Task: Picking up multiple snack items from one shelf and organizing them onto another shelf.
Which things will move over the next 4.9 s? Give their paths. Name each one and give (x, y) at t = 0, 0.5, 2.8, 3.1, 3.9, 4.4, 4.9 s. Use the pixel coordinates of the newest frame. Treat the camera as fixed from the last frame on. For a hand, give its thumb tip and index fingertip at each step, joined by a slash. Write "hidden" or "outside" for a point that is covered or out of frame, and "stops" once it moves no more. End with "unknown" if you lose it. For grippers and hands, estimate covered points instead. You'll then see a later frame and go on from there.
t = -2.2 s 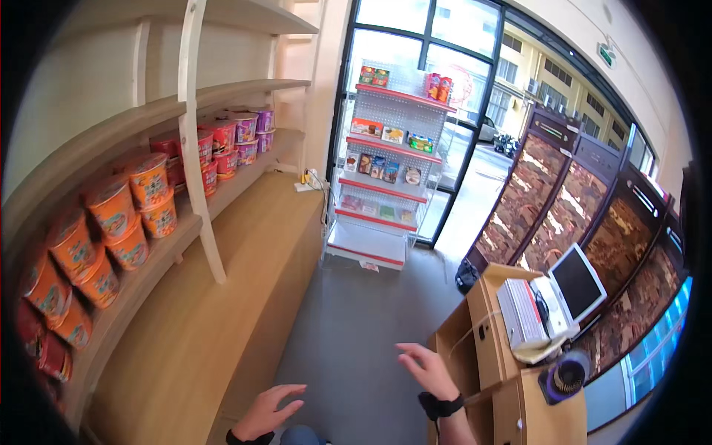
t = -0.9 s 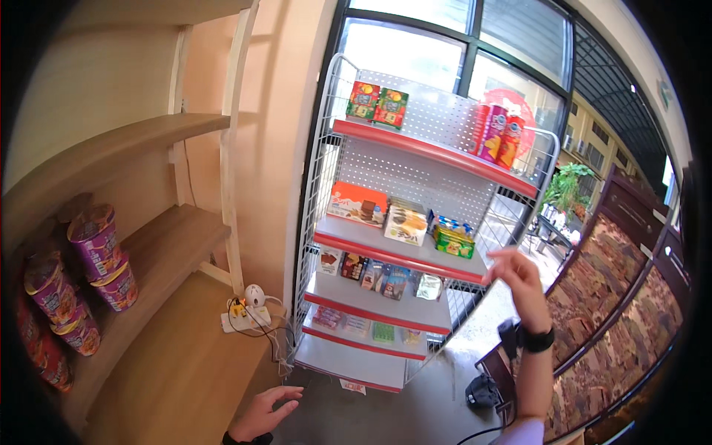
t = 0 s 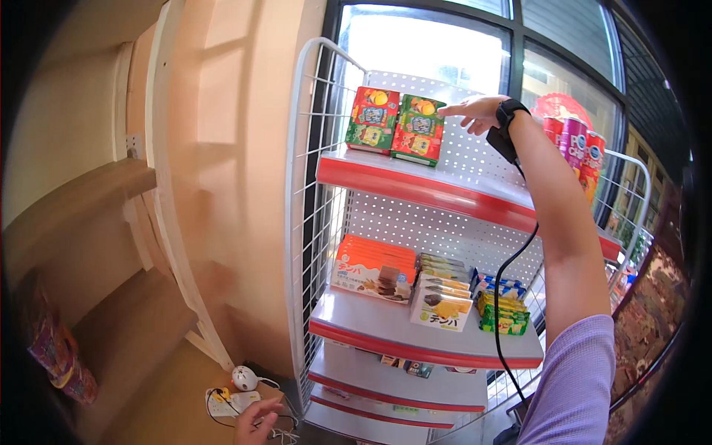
green-topped snack box: (418, 130) (419, 128) (280, 371) (270, 393) hidden hidden hidden
green-topped snack box: hidden hidden (321, 240) (287, 365) (246, 374) (233, 381) (240, 376)
red-topped snack box: (373, 120) (373, 120) (373, 120) (373, 120) (373, 120) (368, 124) (384, 82)
left hand: (277, 415)/(280, 403) (269, 406)/(269, 395) (242, 370)/(262, 363) (249, 376)/(257, 365) (228, 392)/(248, 382) (210, 401)/(234, 387) (211, 388)/(237, 374)
right hand: (438, 114)/(457, 113) (426, 113)/(428, 125) (303, 199)/(291, 196) (248, 333)/(253, 334) (402, 81)/(421, 87) (385, 106)/(396, 112) (433, 48)/(421, 52)

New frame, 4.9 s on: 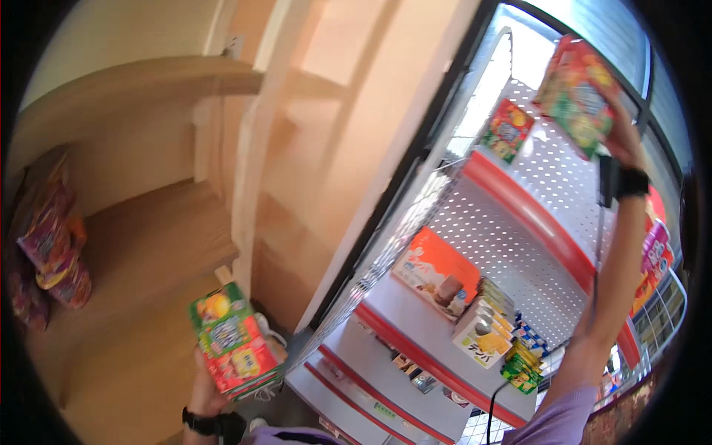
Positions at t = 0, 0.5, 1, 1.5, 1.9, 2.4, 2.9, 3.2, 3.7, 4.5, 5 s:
green-topped snack box: (234, 339) (275, 363) (253, 363) hidden hidden hidden hidden hidden hidden hidden hidden
red-topped snack box: (578, 96) (321, 348) (305, 351) (281, 343) (250, 356) (237, 372) (227, 379) (191, 441) hidden hidden hidden
red-topped snack box: (547, 80) (263, 348) hidden hidden hidden hidden hidden hidden hidden hidden hidden
red-topped snack box: (506, 130) (506, 130) (506, 130) (506, 130) (506, 130) (506, 140) (386, 203) (109, 347) hidden hidden hidden
left hand: (195, 340)/(231, 335) (250, 347)/(260, 337) (241, 352)/(248, 337) (237, 351)/(266, 357) (219, 378)/(246, 374) (207, 413)/(220, 397) (198, 438)/(190, 422) unknown
right hand: (602, 88)/(584, 83) (305, 311)/(296, 301) (295, 310)/(322, 285) (581, 91)/(575, 93) (526, 133)/(537, 122) (506, 121)/(509, 113) (483, 97)/(451, 85) (45, 323)/(50, 298) unknown

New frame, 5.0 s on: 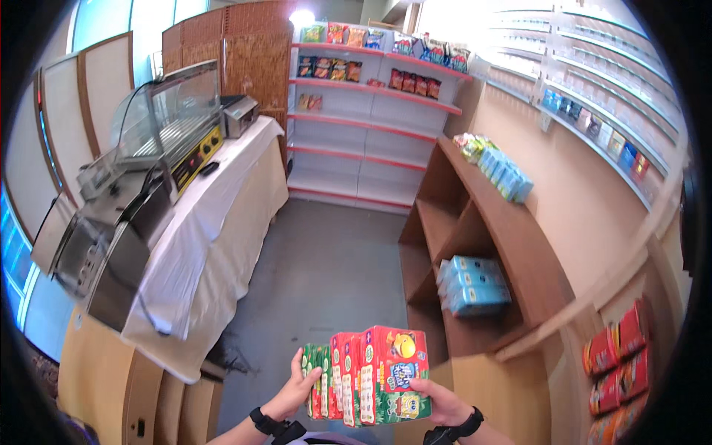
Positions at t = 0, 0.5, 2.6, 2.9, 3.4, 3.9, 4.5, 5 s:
green-topped snack box: (308, 378) (296, 229) hidden hidden (315, 112) (316, 116) (306, 114) (306, 114)
green-topped snack box: (317, 380) (302, 241) hidden hidden hidden (316, 112) stops
green-topped snack box: (327, 380) (309, 235) (328, 117) stops
red-topped snack box: (353, 378) (322, 232) (341, 122) (343, 123) (355, 130) hidden hidden hidden
red-topped snack box: (338, 376) (314, 220) (334, 114) stops
red-topped snack box: (395, 375) (349, 230) (348, 122) (351, 123) (359, 128) (357, 122) stops
left hand: (318, 367)/(301, 351) (306, 242)/(292, 244) (332, 118)/(321, 114) (330, 118)/(320, 114) (329, 119)/(323, 115) (318, 115)/(309, 114) (338, 116)/(330, 110) (343, 122)/(337, 115)
right hand: (412, 381)/(393, 375) (360, 208)/(352, 220) (351, 120)/(343, 125) (354, 121)/(347, 126) (363, 122)/(360, 126) (359, 120)/(359, 124) (360, 120)/(360, 121) (362, 120)/(362, 119)

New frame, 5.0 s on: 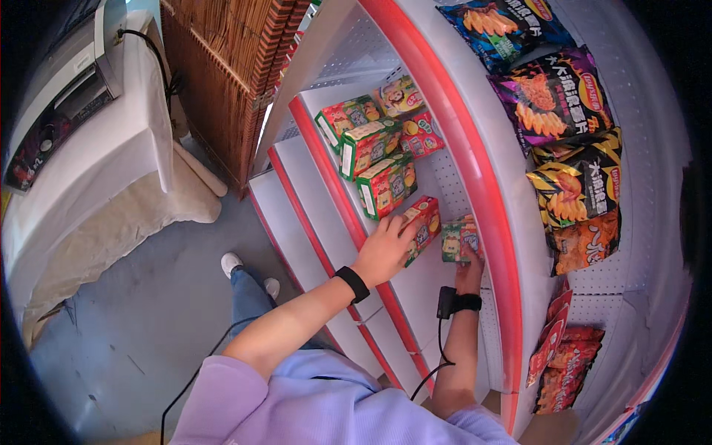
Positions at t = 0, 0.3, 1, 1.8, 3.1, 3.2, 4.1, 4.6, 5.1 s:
green-topped snack box: (387, 185) (387, 185) (387, 185) (387, 185) (390, 181) (393, 182) (344, 200) (333, 210) (373, 230)
red-topped snack box: (418, 228) (418, 245) (394, 252) (424, 243) (443, 197) (445, 199) (438, 182) (431, 178) (431, 181)
red-topped snack box: (461, 240) (456, 208) (444, 180) (440, 174) (440, 174) (440, 174) hidden hidden hidden
left hand: (405, 254)/(420, 221) (385, 262)/(404, 221) (368, 271)/(365, 243) (387, 275)/(384, 234) (387, 215)/(387, 184) (387, 219)/(386, 184) (333, 245)/(308, 188) (326, 255)/(295, 199) (364, 276)/(347, 227)
right hand: (463, 253)/(470, 246) (466, 224)/(468, 218) (439, 187)/(443, 181) (422, 257)/(427, 236) (441, 209)/(452, 206) (442, 211)/(453, 209) (437, 191)/(447, 180) (430, 188)/(434, 180) (389, 253)/(390, 222)

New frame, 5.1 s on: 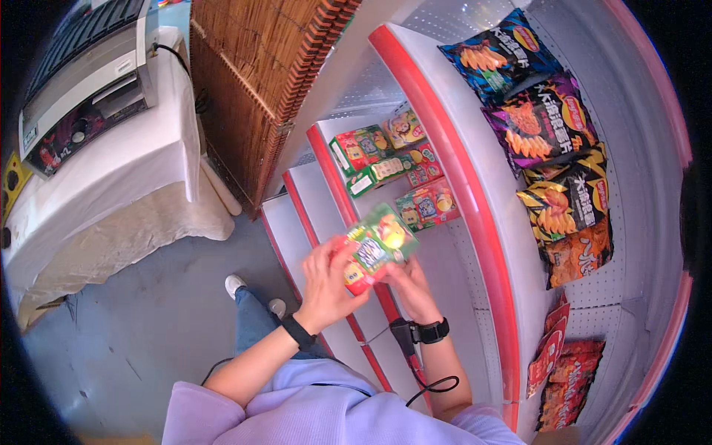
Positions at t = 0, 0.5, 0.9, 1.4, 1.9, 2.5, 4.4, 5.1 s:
green-topped snack box: (359, 147) (359, 147) (359, 147) (359, 147) (371, 144) (372, 188) (432, 251) (444, 252)
green-topped snack box: (378, 174) (397, 167) (380, 214) (379, 244) (443, 262) (440, 239) (469, 238) hidden
green-topped snack box: (375, 248) (425, 279) (405, 273) (398, 263) (446, 272) (445, 247) (458, 242) hidden
left hand: (366, 287)/(352, 242) (377, 188)/(375, 158) (355, 233)/(343, 217) (360, 270)/(359, 251) (363, 167)/(360, 122) (359, 220)/(347, 171) (400, 301)/(398, 259) (422, 284)/(418, 253)
right hand: (388, 267)/(390, 242) (434, 287)/(440, 271) (415, 281)/(419, 261) (408, 262)/(393, 254) (462, 276)/(459, 269) (456, 244)/(461, 242) (447, 262)/(469, 272) (450, 258)/(463, 255)

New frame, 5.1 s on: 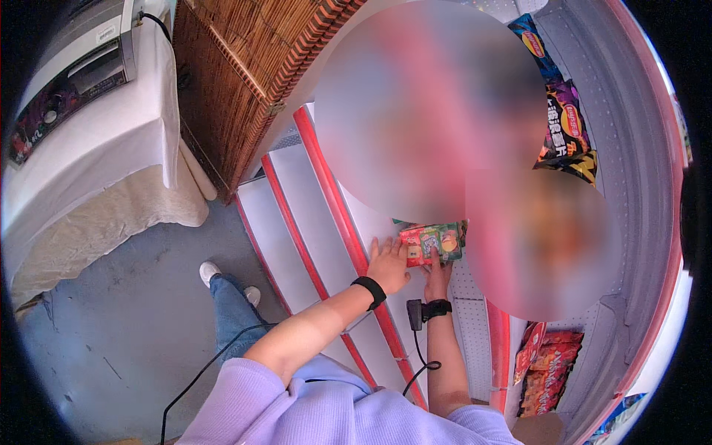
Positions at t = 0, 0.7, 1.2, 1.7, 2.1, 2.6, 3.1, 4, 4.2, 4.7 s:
green-topped snack box: (429, 244) (419, 245) (433, 259) (433, 259) (433, 259) hidden hidden hidden hidden hidden
left hand: (406, 275)/(401, 243) (394, 280)/(397, 251) (317, 296)/(325, 272) (270, 323)/(282, 309) (252, 417)/(267, 410) outside unknown
right hand: (433, 249)/(444, 246) (433, 245)/(449, 246) (424, 303)/(433, 301) (352, 417)/(358, 412) outside unknown

